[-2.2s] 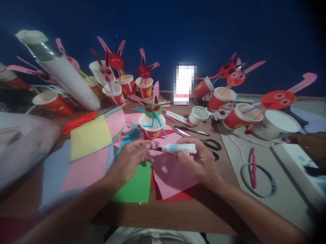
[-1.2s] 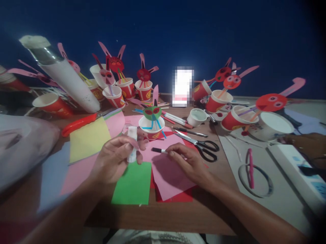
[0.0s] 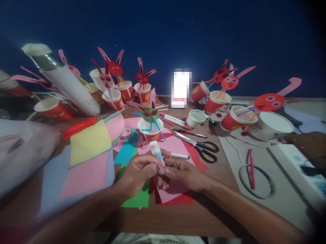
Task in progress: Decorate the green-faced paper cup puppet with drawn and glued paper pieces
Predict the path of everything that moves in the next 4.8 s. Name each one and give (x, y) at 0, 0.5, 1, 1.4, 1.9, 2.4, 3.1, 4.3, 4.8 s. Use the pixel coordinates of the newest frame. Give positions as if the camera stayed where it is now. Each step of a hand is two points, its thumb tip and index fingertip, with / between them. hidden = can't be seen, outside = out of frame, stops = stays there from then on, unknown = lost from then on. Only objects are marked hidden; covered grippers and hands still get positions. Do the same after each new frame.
white glue stick: (157, 155) (157, 155) (157, 154) (157, 153) (157, 155) (156, 156) (133, 143) (135, 157) (151, 159)
small pink paper cutout: (158, 162) (159, 162) (158, 163) (160, 164) (158, 161) (157, 162) (131, 145) (142, 167) (153, 172)
left hand: (160, 169)/(163, 171) (159, 166)/(162, 170) (158, 165)/(160, 169) (158, 164)/(162, 167) (158, 162)/(161, 164) (156, 162)/(160, 165) (132, 148)/(136, 149) (141, 166)/(144, 173) (148, 171)/(154, 176)
right hand: (164, 170)/(160, 180) (166, 166)/(161, 183) (163, 171)/(158, 175) (164, 166)/(158, 176) (163, 168)/(160, 171) (160, 172)/(160, 166) (167, 161)/(164, 160) (162, 155)/(161, 156) (162, 159)/(158, 153)

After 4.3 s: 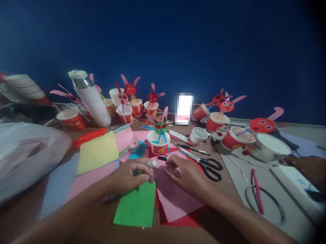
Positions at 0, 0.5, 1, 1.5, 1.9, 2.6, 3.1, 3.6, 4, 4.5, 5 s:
white glue stick: (146, 166) (158, 171) (157, 175) (148, 179) stops
small pink paper cutout: (151, 178) (160, 185) (153, 174) (145, 162) (161, 162) (169, 162) (176, 149) hidden hidden hidden hidden
left hand: (150, 176)/(152, 184) (156, 183)/(161, 190) (157, 187)/(158, 194) (145, 161)/(147, 164) (161, 161)/(162, 164) (167, 165)/(171, 167) (166, 161)/(167, 154) (169, 161)/(170, 154) (169, 159)/(171, 153) (171, 160)/(173, 154) (172, 160)/(173, 154)
right hand: (169, 168)/(168, 168) (169, 172)/(165, 166) (167, 175)/(168, 178) (162, 171)/(157, 166) (172, 169)/(167, 167) (175, 166)/(171, 165) (176, 150)/(177, 153) (175, 152)/(174, 153) (173, 152)/(173, 153) (173, 151)/(172, 152) (172, 152)/(170, 152)

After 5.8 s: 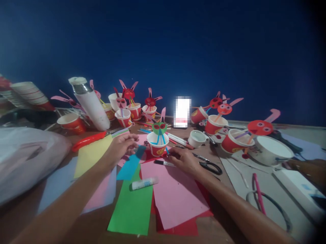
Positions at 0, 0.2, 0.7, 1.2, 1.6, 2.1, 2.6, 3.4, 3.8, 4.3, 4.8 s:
green-faced paper cup puppet: (158, 143) (158, 143) (158, 144) (164, 145) (165, 145) (166, 144) (165, 144) (164, 147) stops
left hand: (136, 140)/(138, 138) (140, 141)/(143, 137) (147, 149)/(150, 146) (152, 152)/(153, 149) (151, 149)/(149, 148) (151, 149)/(151, 147) (152, 149)/(154, 145) (151, 148)/(152, 146) (153, 147)/(153, 147) (153, 148)/(153, 148) (149, 150)/(149, 145)
right hand: (168, 156)/(167, 156) (169, 157)/(166, 154) (159, 157)/(163, 133) (160, 149)/(166, 136) (160, 149)/(167, 133) (163, 148)/(166, 133) (161, 149)/(162, 138) (164, 141)/(162, 144) stops

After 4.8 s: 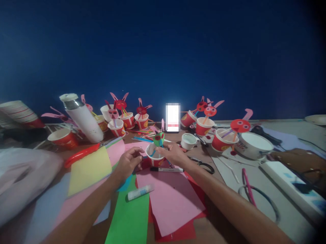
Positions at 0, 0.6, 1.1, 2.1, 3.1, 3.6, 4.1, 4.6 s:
right hand: (157, 148)/(154, 150) (157, 158)/(157, 138) (162, 156)/(164, 160) (162, 158)/(168, 159) (166, 154)/(159, 148) (166, 154)/(161, 147) stops

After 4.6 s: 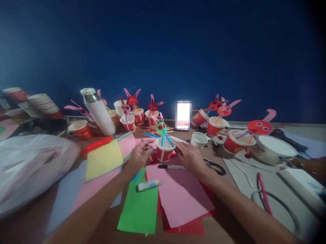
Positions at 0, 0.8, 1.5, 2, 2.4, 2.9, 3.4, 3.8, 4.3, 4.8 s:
left hand: (154, 150)/(154, 141) (151, 153)/(153, 149) (153, 150)/(155, 148) (152, 151)/(153, 149) (151, 150)/(153, 150) (151, 151)/(154, 147) (152, 151)/(155, 150) (152, 153)/(155, 148) (153, 154)/(154, 147) (152, 152)/(152, 150)

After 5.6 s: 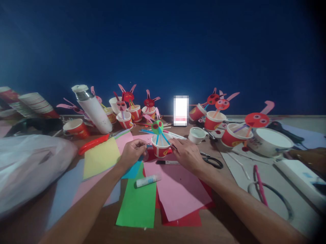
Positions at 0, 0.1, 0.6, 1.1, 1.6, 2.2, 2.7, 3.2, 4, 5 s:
left hand: (147, 147)/(147, 146) (147, 148)/(147, 146) (149, 148)/(149, 146) (150, 148)/(150, 147) (150, 148)/(151, 145) (150, 149)/(151, 147) (151, 149)/(150, 148) (152, 150)/(150, 149) (154, 151)/(152, 150) (156, 151)/(154, 150)
right hand: (173, 146)/(169, 141) (173, 146)/(169, 140) (173, 147)/(169, 142) (173, 148)/(169, 141) (174, 148)/(169, 139) (173, 150)/(168, 140) (172, 152)/(169, 139) (170, 153)/(172, 144) (168, 151)/(166, 145) (166, 153)/(164, 151)

